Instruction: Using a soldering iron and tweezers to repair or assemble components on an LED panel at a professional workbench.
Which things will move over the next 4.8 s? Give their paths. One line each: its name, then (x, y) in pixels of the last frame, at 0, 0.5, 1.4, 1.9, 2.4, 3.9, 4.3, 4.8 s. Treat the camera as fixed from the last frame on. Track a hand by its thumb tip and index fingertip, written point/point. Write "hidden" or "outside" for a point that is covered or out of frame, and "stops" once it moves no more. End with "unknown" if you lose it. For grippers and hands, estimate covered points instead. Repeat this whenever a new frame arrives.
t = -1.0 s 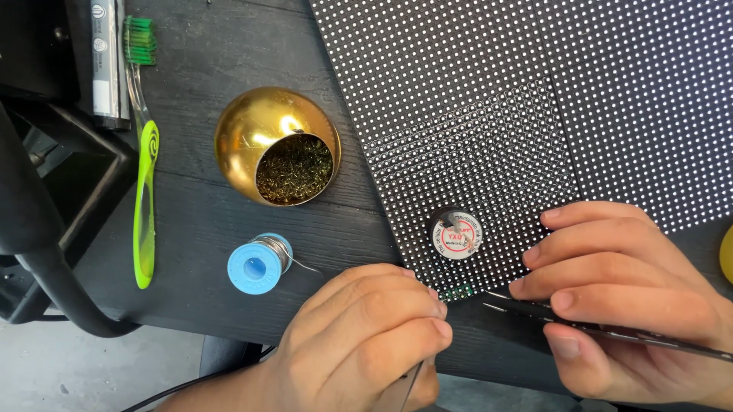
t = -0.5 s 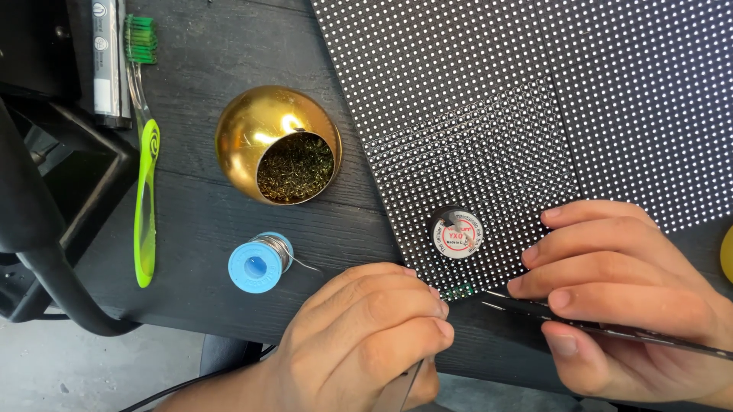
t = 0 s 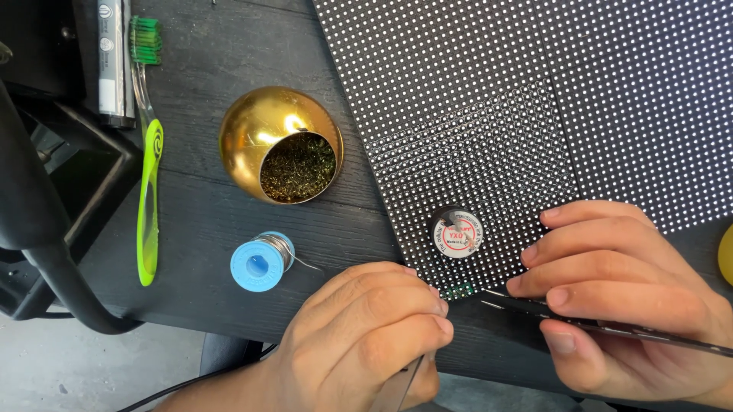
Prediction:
silver perforated tweezers: (401, 382) (394, 371) (373, 389) (401, 383) outside (367, 376) outside outside
dark metal tweezers: (613, 328) (611, 331) (658, 326) (715, 364) outside outside outside outside
left hand: (428, 329)/(439, 331) (425, 351)/(426, 330) (434, 386)/(412, 356) (414, 394)/(443, 347) (402, 404)/outside (394, 378)/(408, 380) outside (456, 395)/(450, 386)
right hand: (550, 328)/(556, 302) (547, 327)/(555, 305) (627, 320)/(631, 294) (656, 343)/(654, 318) outside outside outside outside

